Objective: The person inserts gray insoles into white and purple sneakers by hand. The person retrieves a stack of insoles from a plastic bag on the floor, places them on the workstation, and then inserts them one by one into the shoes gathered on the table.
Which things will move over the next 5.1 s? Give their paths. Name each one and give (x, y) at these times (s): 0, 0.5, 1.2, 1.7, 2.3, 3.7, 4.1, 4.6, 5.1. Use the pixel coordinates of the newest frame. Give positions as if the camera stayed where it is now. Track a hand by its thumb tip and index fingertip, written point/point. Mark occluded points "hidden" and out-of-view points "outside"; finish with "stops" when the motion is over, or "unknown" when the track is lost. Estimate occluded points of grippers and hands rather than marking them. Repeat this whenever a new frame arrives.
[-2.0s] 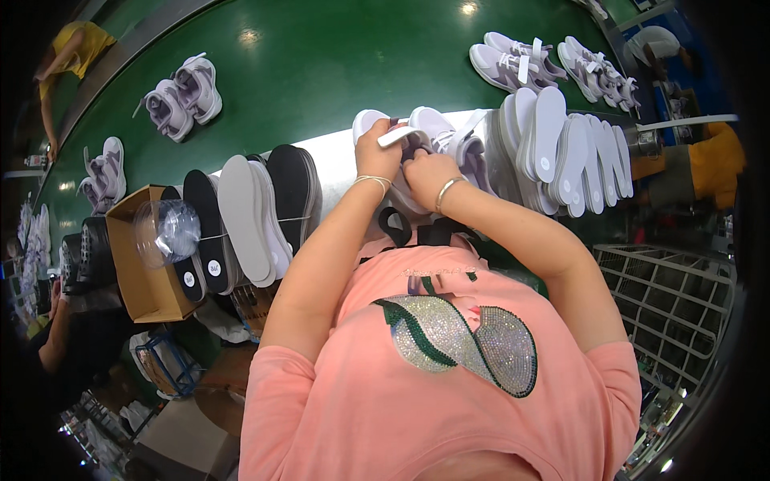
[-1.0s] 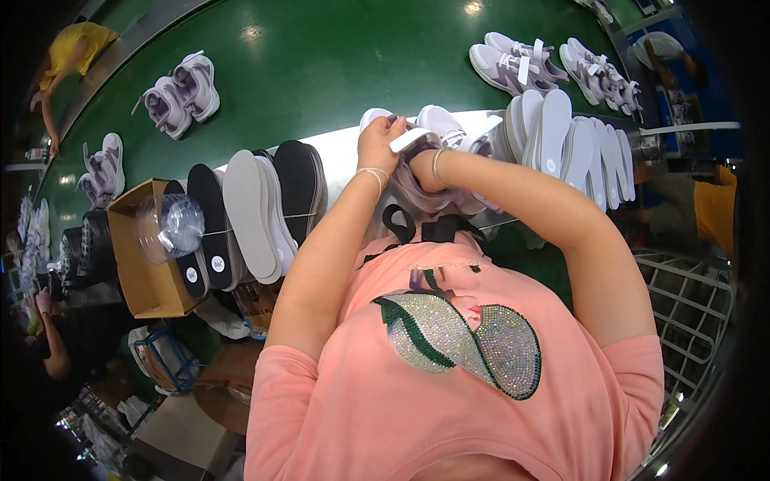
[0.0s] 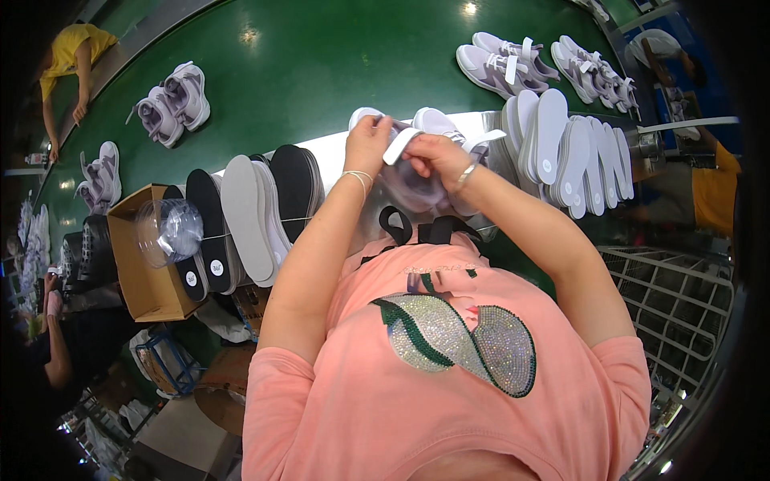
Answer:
white and purple sneaker: (399, 166) (376, 177) (365, 152) (292, 65) (260, 81) stops
white and purple sneaker: (455, 144) (455, 144) (415, 156) (292, 56) stops
white and purple sneaker: (496, 72) (496, 72) (496, 72) (477, 77) (403, 146) (405, 159) (398, 161) (394, 150) (394, 150)
white and purple sneaker: (516, 55) (516, 55) (516, 55) (495, 51) (447, 121) stops
left hand: (386, 117)/(385, 124) (335, 166)/(333, 151) (419, 179)/(390, 133) (310, 54)/(277, 32) (410, 171)/(387, 145) (404, 124)/(403, 125) (397, 125)/(401, 124) (353, 177)/(355, 165) (255, 227)/(215, 216)
right hand: (409, 147)/(405, 159) (465, 181)/(462, 170) (479, 150)/(474, 133) (517, 80)/(510, 75) (440, 177)/(438, 173) (430, 180)/(427, 177) (406, 146)/(406, 156) (413, 179)/(406, 172) (415, 185)/(408, 178)

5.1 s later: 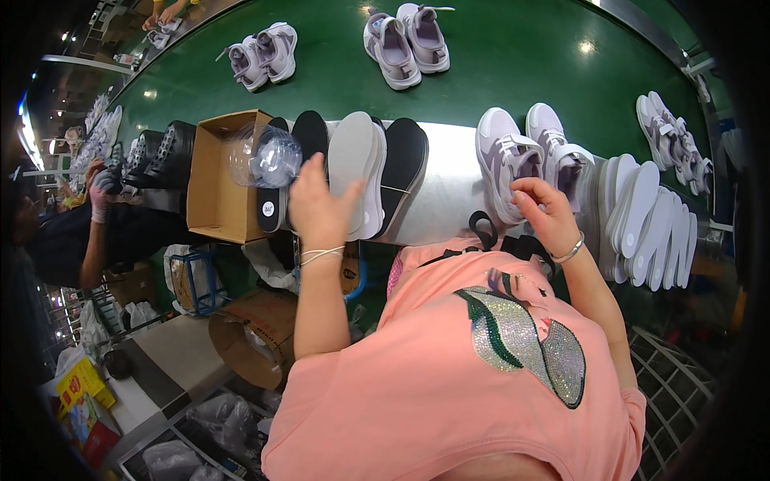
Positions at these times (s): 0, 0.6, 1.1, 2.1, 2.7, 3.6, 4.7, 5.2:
white and purple sneaker: (558, 152) (558, 152) (555, 160) (546, 179) (547, 180) (557, 184) (559, 176) (559, 176)
gray insole: (350, 166) (443, 147) (591, 235) (554, 197) hidden hidden hidden hidden
stack of gray insoles: (365, 178) (365, 178) (365, 178) (365, 178) (365, 178) (365, 178) (353, 166) (391, 163)
left hand: (355, 181)/(319, 157) (451, 186)/(434, 156) (573, 166)/(574, 138) (565, 167)/(559, 161) (561, 161)/(556, 155) (592, 167)/(579, 149) (369, 204)/(335, 168) (400, 195)/(380, 167)
right hand: (519, 196)/(513, 188) (502, 214)/(502, 178) (588, 224)/(588, 238) (554, 209)/(555, 207) (545, 200)/(547, 195) (594, 196)/(588, 202) (457, 220)/(454, 213) (408, 222)/(422, 155)

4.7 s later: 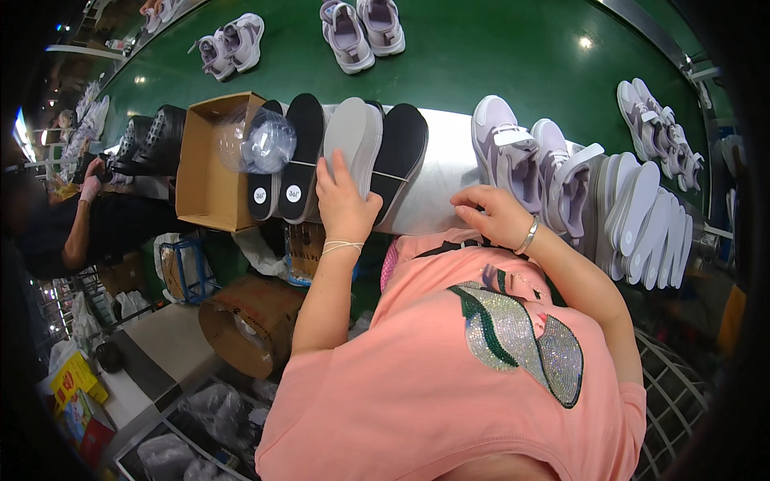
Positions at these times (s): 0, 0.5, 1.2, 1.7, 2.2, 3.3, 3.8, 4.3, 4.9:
stack of gray insoles: (353, 150) (395, 149) (457, 126) (379, 144) (340, 150) (334, 161) stops
gray insole: hidden hidden hidden hidden (340, 145) (547, 197) (519, 169) (523, 177) hidden
left hand: (368, 191)/(334, 152) (405, 182)/(383, 152) (387, 166)/(379, 149) (384, 161)/(375, 139) (357, 180)/(315, 147) (531, 149)/(528, 135) (513, 135)/(508, 133) stops
right hand: (461, 210)/(457, 203) (413, 211)/(427, 142) (480, 177)/(457, 138) (414, 199)/(406, 171) (453, 202)/(443, 189) (565, 233)/(569, 232) (523, 195)/(525, 193) (536, 210)/(537, 202) (510, 197)/(511, 194)

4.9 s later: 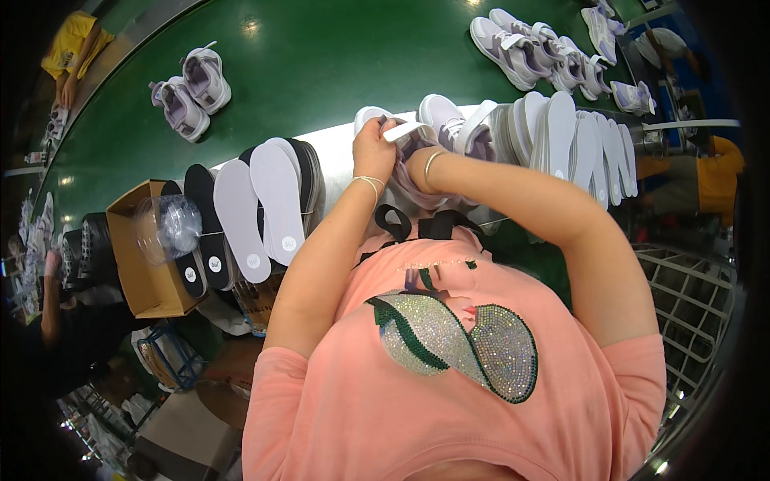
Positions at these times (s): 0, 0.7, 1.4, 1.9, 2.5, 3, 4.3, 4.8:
white and purple sneaker: (401, 156) (406, 157) (326, 84) (256, 69) stops
white and purple sneaker: (457, 132) (457, 132) (382, 94) (298, 60) stops
white and purple sneaker: (504, 53) (504, 53) (504, 53) (497, 50) (414, 122) (402, 157) stops
white and purple sneaker: (522, 38) (522, 38) (522, 38) (515, 34) (458, 125) (450, 131) stops
gray insole: (277, 202) (277, 202) (277, 202) (277, 202) (277, 202) (277, 202) (277, 202) (279, 184)
left hand: (393, 122)/(394, 129) (394, 123)/(390, 117) (360, 96)/(344, 53) (368, 103)/(353, 84) (428, 138)/(409, 114) (395, 127)/(399, 130) (162, 216)/(156, 214) (309, 214)/(262, 194)
right hand: (419, 186)/(421, 182) (429, 202)/(423, 187) (488, 106)/(486, 88) (522, 85)/(521, 73) (441, 185)/(443, 180) (444, 199)/(452, 186) (433, 162)/(423, 155) (463, 168)/(453, 163)

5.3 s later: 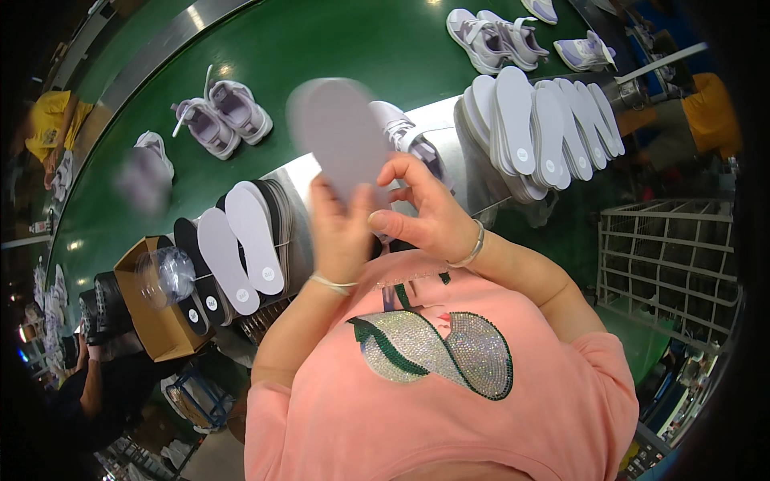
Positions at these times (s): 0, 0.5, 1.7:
white and purple sneaker: (407, 138) (402, 151) (405, 157)
gray insole: (345, 150) (468, 196) hidden
left hand: (369, 189)/(341, 165) (420, 151)/(414, 130) (412, 140)/(402, 143)
right hand: (378, 217)/(385, 182) (468, 197)/(465, 210) (410, 183)/(418, 183)

